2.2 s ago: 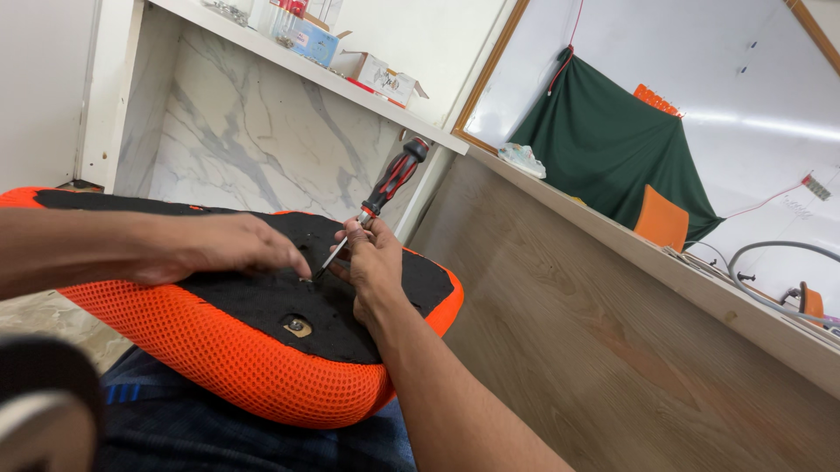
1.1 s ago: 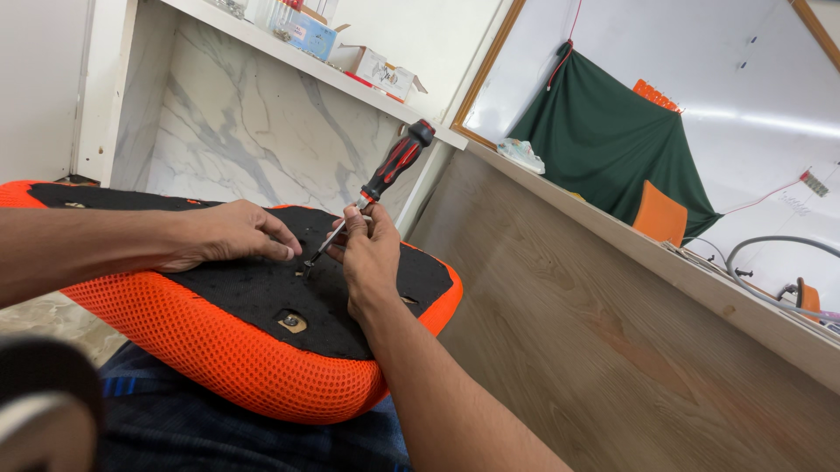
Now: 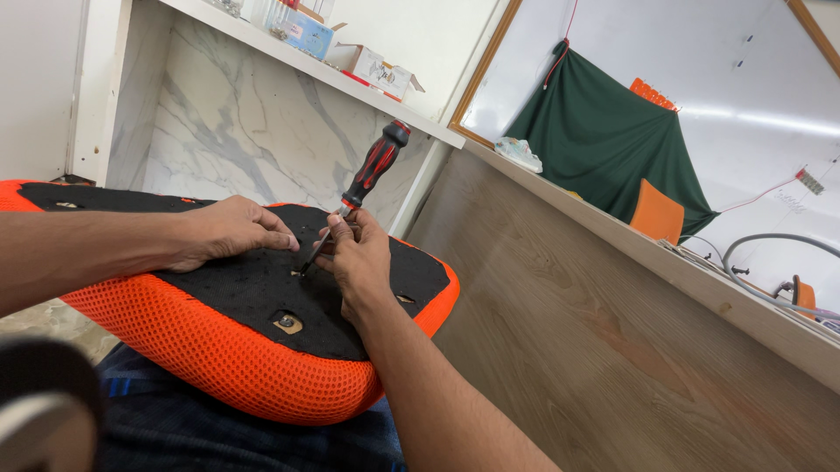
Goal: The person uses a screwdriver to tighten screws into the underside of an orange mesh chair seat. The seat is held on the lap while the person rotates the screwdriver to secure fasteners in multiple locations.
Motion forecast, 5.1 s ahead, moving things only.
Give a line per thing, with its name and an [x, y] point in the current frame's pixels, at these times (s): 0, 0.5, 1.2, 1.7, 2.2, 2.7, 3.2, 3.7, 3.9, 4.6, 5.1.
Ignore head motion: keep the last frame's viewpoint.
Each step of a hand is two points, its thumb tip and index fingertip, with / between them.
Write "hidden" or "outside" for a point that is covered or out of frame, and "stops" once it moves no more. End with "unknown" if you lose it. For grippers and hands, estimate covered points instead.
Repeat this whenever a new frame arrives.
red and black screwdriver: [356, 193] [360, 188] [362, 190] [376, 188] [341, 198] [272, 246] [240, 257] stops
dark metal hex key: hidden hidden hidden hidden [296, 217] [269, 188] [290, 196] [324, 225] [325, 229] [283, 249] hidden
left hand: [291, 245]/[294, 252] [292, 270]/[297, 265] [300, 277]/[299, 270] [300, 261]/[299, 261] [290, 206]/[279, 228] [268, 179]/[267, 201] [295, 184]/[293, 203] [318, 220]/[311, 237] [318, 221]/[309, 243] [293, 212]/[299, 222] [267, 170]/[281, 184]
right hand: [334, 215]/[327, 221] [337, 211]/[331, 214] [341, 212]/[334, 215] [353, 209]/[346, 210] [341, 227]/[337, 233] [308, 266]/[309, 268] [269, 246]/[284, 253] [296, 244]/[312, 265] [298, 249]/[306, 254] [294, 266]/[302, 261] [251, 275]/[264, 268]

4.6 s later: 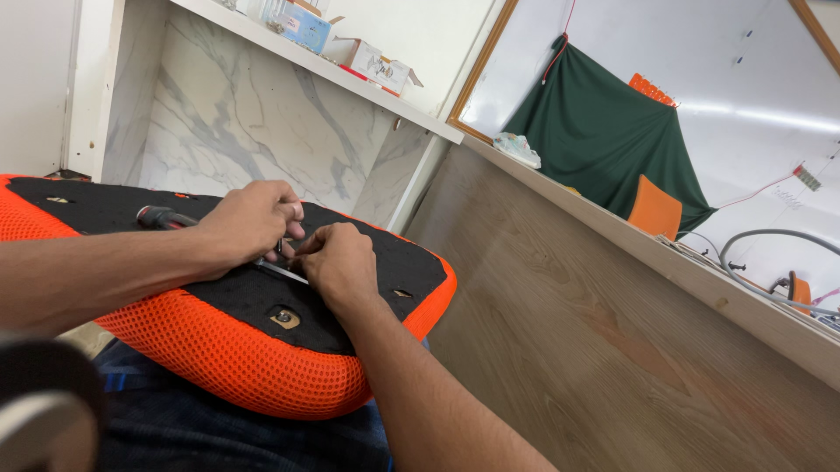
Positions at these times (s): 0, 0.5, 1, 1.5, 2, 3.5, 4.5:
red and black screwdriver: [218, 241] [235, 251] [380, 218] [354, 186] [348, 184] [324, 178] [326, 176]
left hand: [290, 208]/[297, 218] [264, 166]/[278, 180] [291, 266]/[290, 262] [290, 273]/[295, 267] [278, 217]/[284, 230] [309, 260]/[310, 259] [307, 266]/[296, 261]
right hand: [292, 262]/[300, 257] [248, 271]/[262, 264] [352, 227]/[352, 231] [331, 207]/[332, 205] [325, 208]/[324, 207] [314, 210]/[305, 209] [306, 220]/[310, 221]

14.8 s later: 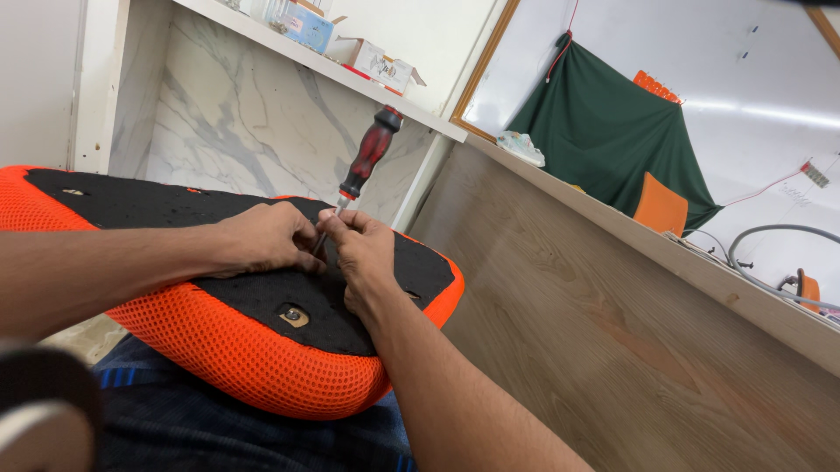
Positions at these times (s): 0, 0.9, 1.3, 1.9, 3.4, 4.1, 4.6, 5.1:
left hand: [308, 271]/[305, 261] [307, 265]/[310, 260] [310, 267]/[310, 259] [309, 262]/[322, 256] [309, 267]/[309, 256] [311, 263]/[320, 257] [312, 269]/[307, 258] [311, 268]/[310, 258]

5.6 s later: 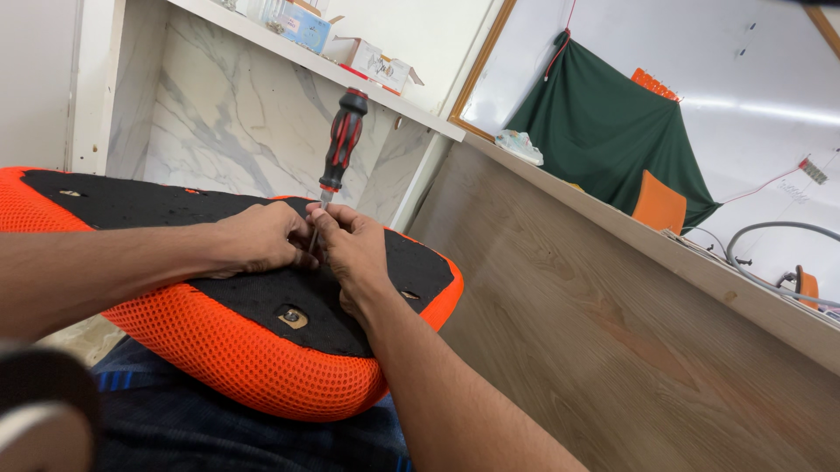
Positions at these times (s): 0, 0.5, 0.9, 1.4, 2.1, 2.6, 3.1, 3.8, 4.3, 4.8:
red and black screwdriver: [332, 174] [335, 174] [339, 176] [343, 177] [345, 176] [346, 177] [338, 175] [355, 189] stops
right hand: [314, 212]/[310, 212] [315, 212]/[312, 214] [318, 212]/[316, 216] [318, 214]/[323, 223] [318, 212]/[315, 219] [319, 214]/[325, 223] [320, 214]/[318, 214] [326, 220]/[325, 222] [325, 220]/[324, 222] [324, 218]/[328, 230]

